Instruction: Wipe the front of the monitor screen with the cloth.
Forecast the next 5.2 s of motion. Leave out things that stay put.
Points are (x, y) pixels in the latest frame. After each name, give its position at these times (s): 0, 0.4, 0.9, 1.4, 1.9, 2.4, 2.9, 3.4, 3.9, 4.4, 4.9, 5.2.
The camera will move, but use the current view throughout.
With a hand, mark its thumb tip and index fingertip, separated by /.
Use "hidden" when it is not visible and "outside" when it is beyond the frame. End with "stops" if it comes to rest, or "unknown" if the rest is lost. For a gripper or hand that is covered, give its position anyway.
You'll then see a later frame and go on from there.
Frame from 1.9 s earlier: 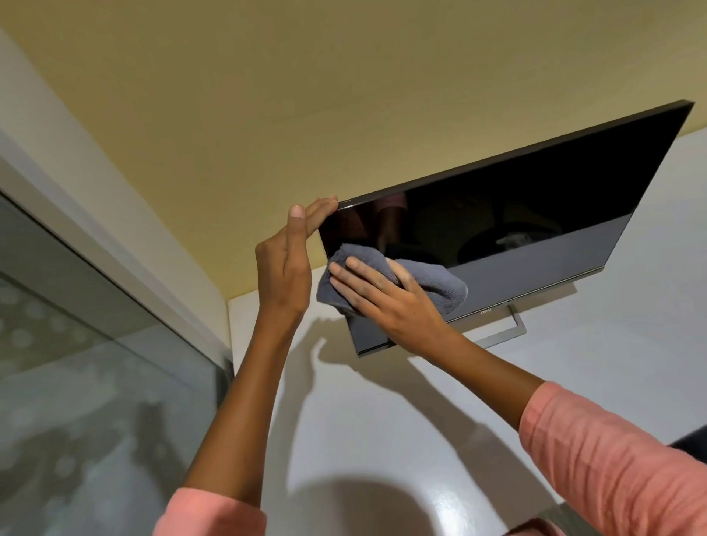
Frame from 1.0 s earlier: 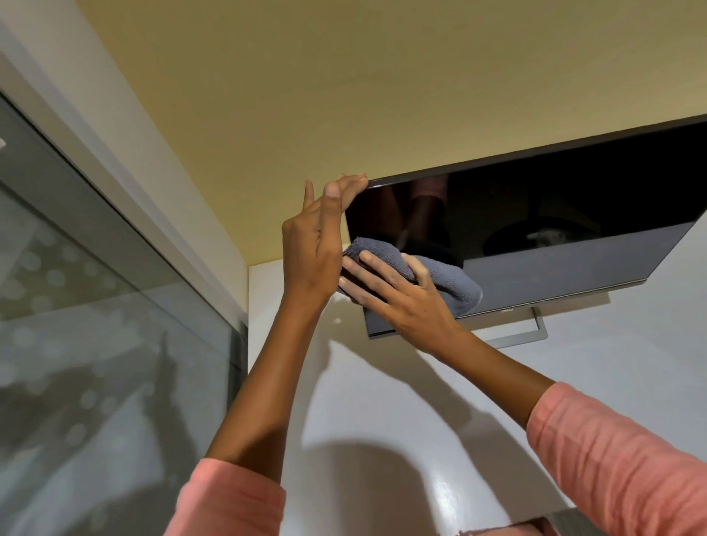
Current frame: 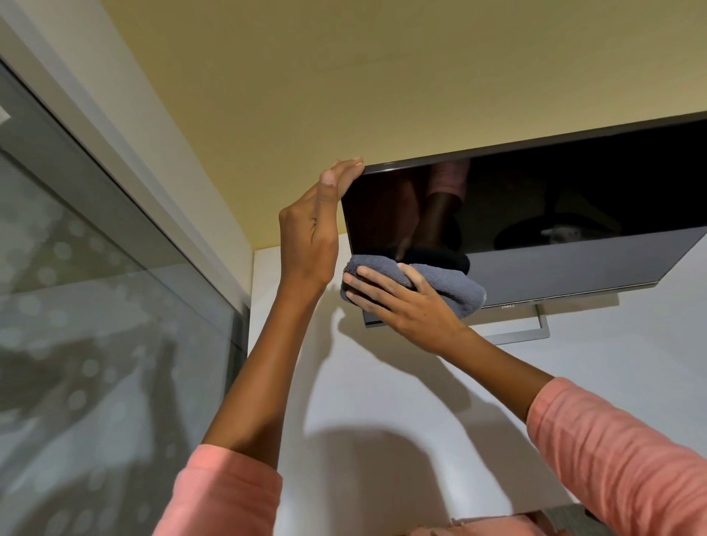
blue-grey cloth: (413, 287) (466, 296) (421, 272) (512, 284) (470, 264) (547, 273) (498, 263) (602, 260) (547, 254) (634, 260) (601, 249) (649, 275)
left hand: (322, 178)/(359, 168) (326, 181)/(362, 171) (325, 181)/(359, 170) (344, 182)/(368, 171) (350, 178)/(372, 166) (352, 180)/(371, 164) (349, 180)/(370, 165) (377, 181)/(388, 159) (414, 179)/(400, 158) (561, 153)/(538, 128) (616, 145)/(591, 120) (616, 141)/(593, 121)
right hand: (384, 296)/(351, 282) (439, 307)/(405, 293) (391, 281)/(359, 268) (483, 298)/(443, 287) (437, 281)/(403, 269) (511, 292)/(477, 278) (465, 281)/(434, 269) (561, 271)/(528, 259) (519, 263)/(484, 251) (601, 266)/(577, 249) (574, 255)/(545, 239) (622, 274)/(598, 256)

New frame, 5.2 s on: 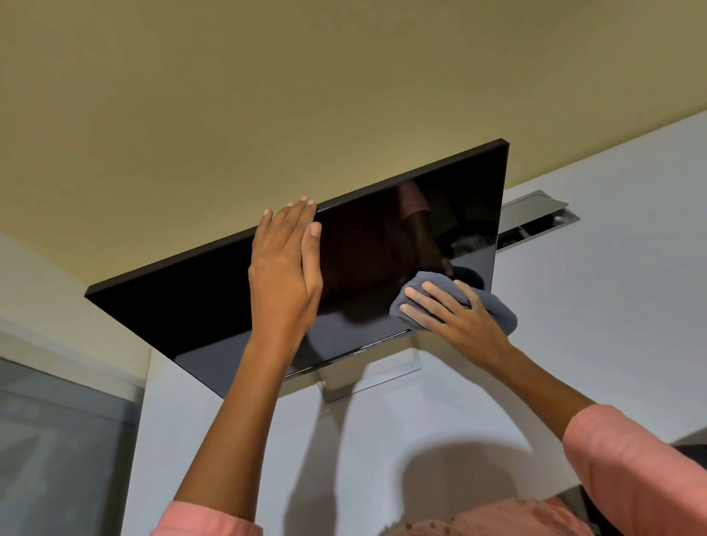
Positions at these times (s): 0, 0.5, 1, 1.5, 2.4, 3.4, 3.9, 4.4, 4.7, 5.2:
blue-grey cloth: (454, 305) (472, 236) (414, 338) (441, 312) (362, 321) (304, 364) (257, 400) (305, 385) (288, 371) (293, 389)
left hand: (307, 222)/(307, 199) (305, 222)/(307, 199) (307, 227)/(308, 201) (309, 231)/(309, 203) (117, 304)/(120, 273) (115, 317)/(115, 279) (112, 314)/(115, 274) (111, 312)/(113, 274) (116, 310)/(116, 273) (117, 308)/(118, 275)
right hand: (436, 307)/(407, 295) (469, 257)/(486, 199) (427, 327)/(463, 304) (452, 305)/(490, 277) (372, 319)/(398, 278) (314, 355)/(347, 329) (262, 413)/(254, 365) (294, 401)/(254, 392) (270, 377)/(239, 365) (279, 405)/(245, 393)

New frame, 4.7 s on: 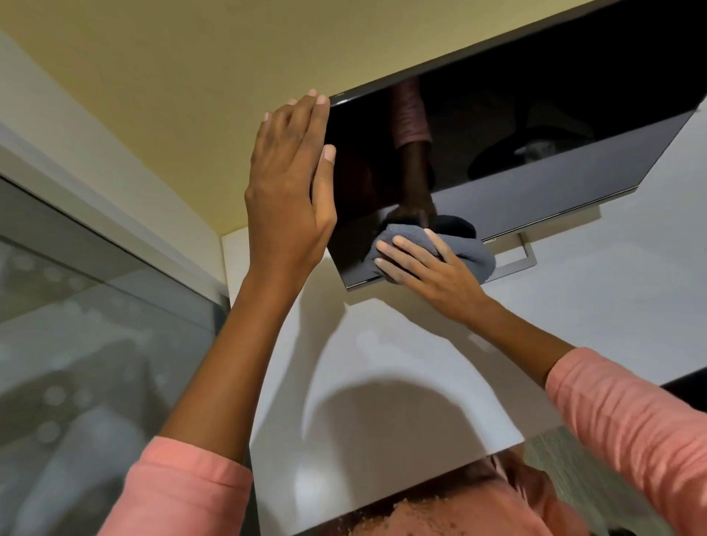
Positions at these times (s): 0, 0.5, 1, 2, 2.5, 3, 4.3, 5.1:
blue-grey cloth: (433, 254) (424, 277) (473, 302) (574, 293) (569, 245) (568, 291) (541, 275) (659, 267)
left hand: (316, 144)/(310, 97) (316, 141)/(310, 101) (321, 144)/(314, 103) (330, 132)/(313, 103) (400, 101)/(375, 70) (395, 101)/(377, 68) (397, 105)/(380, 72) (414, 92)/(371, 65)
right hand: (406, 264)/(378, 248) (407, 295)/(371, 283) (448, 315)/(431, 288) (542, 306)/(524, 260) (521, 263)/(547, 243) (532, 296)/(516, 255) (505, 303)/(480, 274) (623, 261)/(619, 218)

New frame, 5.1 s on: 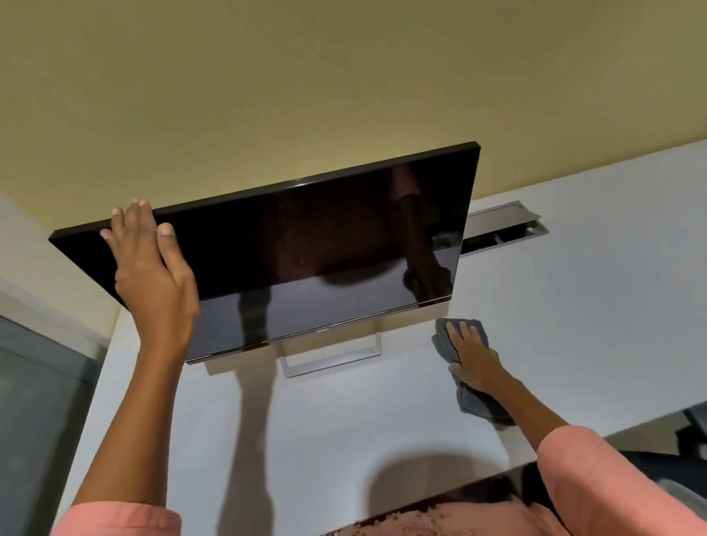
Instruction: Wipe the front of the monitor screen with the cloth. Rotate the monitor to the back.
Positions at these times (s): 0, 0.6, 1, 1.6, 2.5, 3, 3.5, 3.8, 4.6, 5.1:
left hand: (153, 227)/(134, 202) (266, 217)/(232, 191) (277, 211)/(235, 192) (261, 225)/(224, 192) (235, 229)/(223, 193) (235, 231)/(227, 198) (236, 228)/(230, 200) (277, 232)/(261, 204) (455, 274)/(425, 232) (443, 270)/(435, 241)
right hand: (449, 361)/(451, 321) (470, 224)/(459, 191) (478, 193)/(460, 139) (476, 213)/(462, 155) (501, 254)/(491, 211) (504, 318)/(492, 272) (480, 376)/(470, 306) (528, 321)/(456, 276) (339, 229)/(243, 189) (313, 230)/(228, 196)

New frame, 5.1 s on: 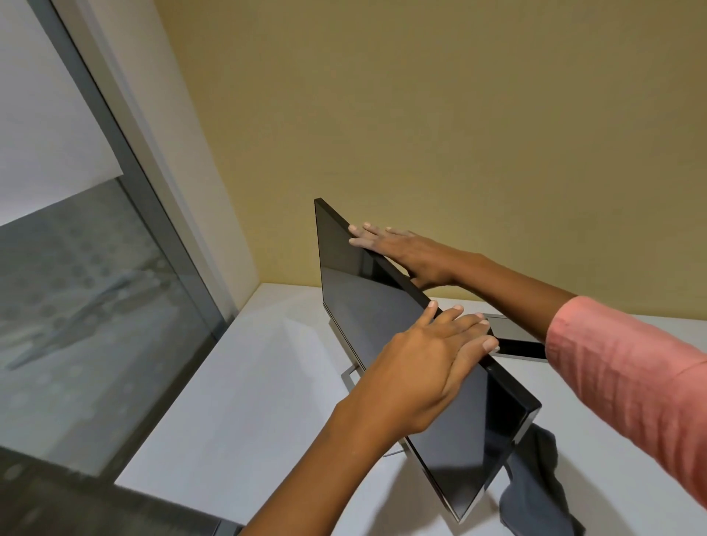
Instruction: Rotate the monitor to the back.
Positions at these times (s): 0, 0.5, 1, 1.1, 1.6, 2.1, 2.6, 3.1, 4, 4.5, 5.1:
black Dell monitor: (403, 345) (403, 345) (403, 345) (387, 345) (380, 347) (365, 343) (360, 338) (354, 336) (350, 320) (366, 302) (366, 290)
left hand: (483, 337)/(491, 317) (477, 341)/(482, 340) (417, 341)/(414, 358) (406, 348)/(409, 361) (372, 340)/(386, 365) (313, 349)/(321, 367) (308, 376)/(327, 344) (335, 357)/(277, 309) (328, 329)/(284, 277) (303, 288)/(282, 242) (297, 255)/(285, 218)
right hand: (405, 280)/(354, 238) (422, 264)/(357, 237) (406, 270)/(355, 233) (403, 271)/(353, 236) (407, 278)/(357, 235) (405, 282)/(368, 231) (409, 295)/(386, 234) (409, 291)/(380, 231) (435, 277)/(414, 217) (429, 284)/(436, 223) (411, 282)/(433, 222)

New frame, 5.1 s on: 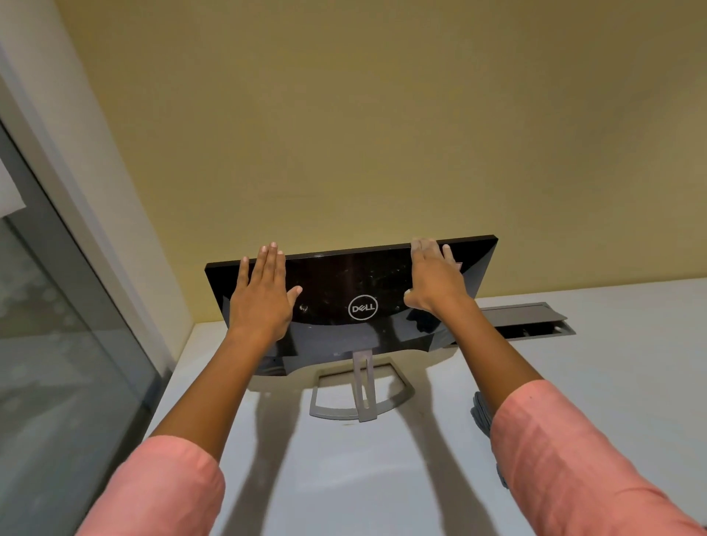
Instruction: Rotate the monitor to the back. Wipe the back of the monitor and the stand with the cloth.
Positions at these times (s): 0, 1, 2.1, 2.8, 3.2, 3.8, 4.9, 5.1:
blue-grey cloth: (485, 425) (517, 442) (300, 360) (237, 326) (234, 301) (236, 303) (235, 309) (265, 297)
left hand: (296, 280)/(275, 244) (362, 366)/(342, 331) (186, 290)/(183, 271) (169, 256)/(207, 262) (166, 260)/(206, 264) (167, 263)/(204, 262) (176, 266)/(210, 267) (180, 257)/(212, 263)
right hand: (408, 291)/(419, 234) (497, 443)/(504, 410) (311, 386)/(278, 345) (243, 337)/(228, 301) (250, 306)/(231, 270) (243, 305)/(239, 277) (230, 311)/(219, 282) (286, 315)/(263, 271)

